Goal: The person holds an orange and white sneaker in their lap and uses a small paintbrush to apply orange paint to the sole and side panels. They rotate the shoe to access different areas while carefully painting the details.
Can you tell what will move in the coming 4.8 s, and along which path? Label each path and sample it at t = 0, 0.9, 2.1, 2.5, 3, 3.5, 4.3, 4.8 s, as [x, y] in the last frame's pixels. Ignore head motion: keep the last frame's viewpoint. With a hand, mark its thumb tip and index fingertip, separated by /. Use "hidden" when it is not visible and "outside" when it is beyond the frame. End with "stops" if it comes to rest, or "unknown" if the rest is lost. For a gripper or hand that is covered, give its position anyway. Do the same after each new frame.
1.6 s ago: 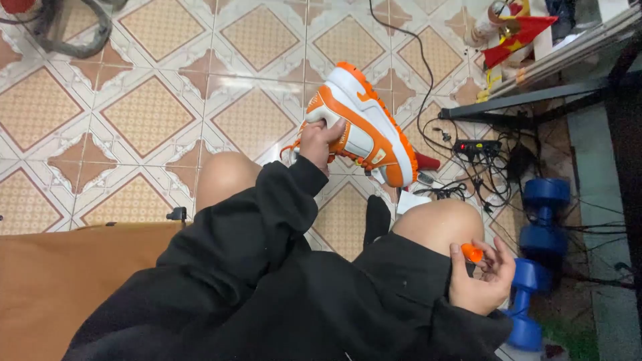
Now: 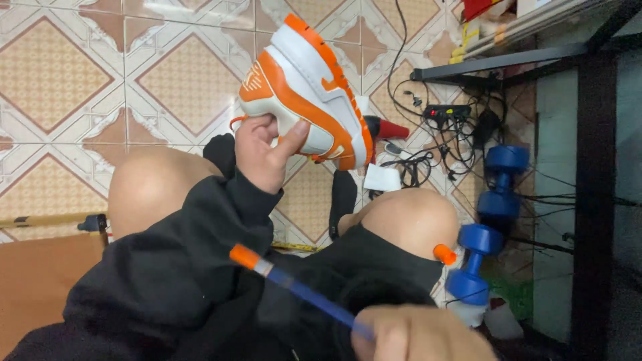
orange and white sneaker: [306, 95] [309, 95] [306, 100] [310, 98] [309, 100] [297, 101] [326, 139] [328, 149]
blue-handled paintbrush: hidden [402, 153] [392, 157] [389, 159] [388, 157] [435, 238] [560, 317] [558, 351]
left hand: [309, 118]/[300, 111] [320, 151]/[304, 129] [314, 145]/[303, 129] [317, 151]/[304, 131] [321, 147]/[310, 128] [301, 121]/[298, 109] [329, 154]/[323, 150] [321, 148]/[318, 152]

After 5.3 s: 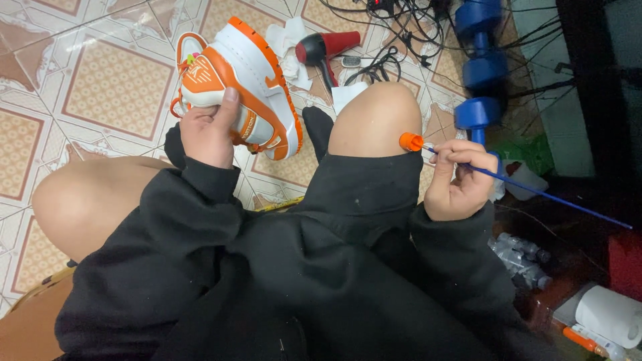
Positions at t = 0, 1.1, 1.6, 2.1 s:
orange and white sneaker: [247, 88] [244, 89] [199, 70] [186, 41]
blue-handled paintbrush: [524, 187] [514, 175] [366, 78] [376, 70]
left hand: [235, 88]/[231, 85] [222, 90]/[223, 77] [165, 96]/[192, 70] [190, 44]/[189, 66]
right hand: [448, 145]/[449, 162] [485, 142]/[491, 162] [322, 58]/[331, 61] [333, 46]/[344, 54]

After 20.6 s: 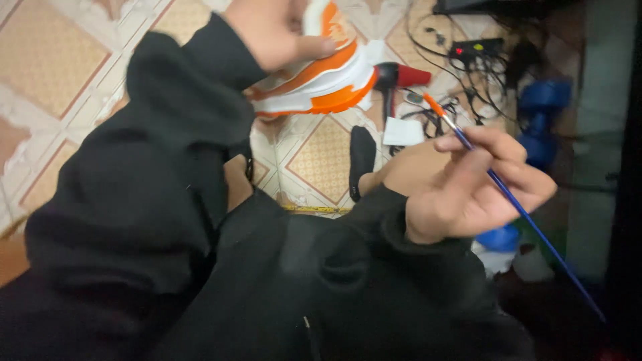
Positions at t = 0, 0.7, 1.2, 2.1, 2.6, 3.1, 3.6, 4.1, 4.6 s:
orange and white sneaker: [321, 72] [347, 131] [339, 132] [346, 137] [334, 129] stops
blue-handled paintbrush: [514, 203] [547, 316] [543, 307] [508, 256] [446, 225] [441, 224] [442, 226] [431, 230] [428, 232]
left hand: [334, 48]/outside [351, 92]/[326, 112] [348, 95]/[319, 122] [362, 101]/[310, 121] [367, 91]/[313, 107] stops
right hand: [489, 149]/[501, 171] [513, 252]/[549, 256] [504, 236]/[535, 235] [459, 204]/[476, 211] [384, 178]/[399, 191] [381, 178]/[396, 190] [380, 177]/[394, 190] [372, 182]/[385, 192] [367, 184]/[381, 194]

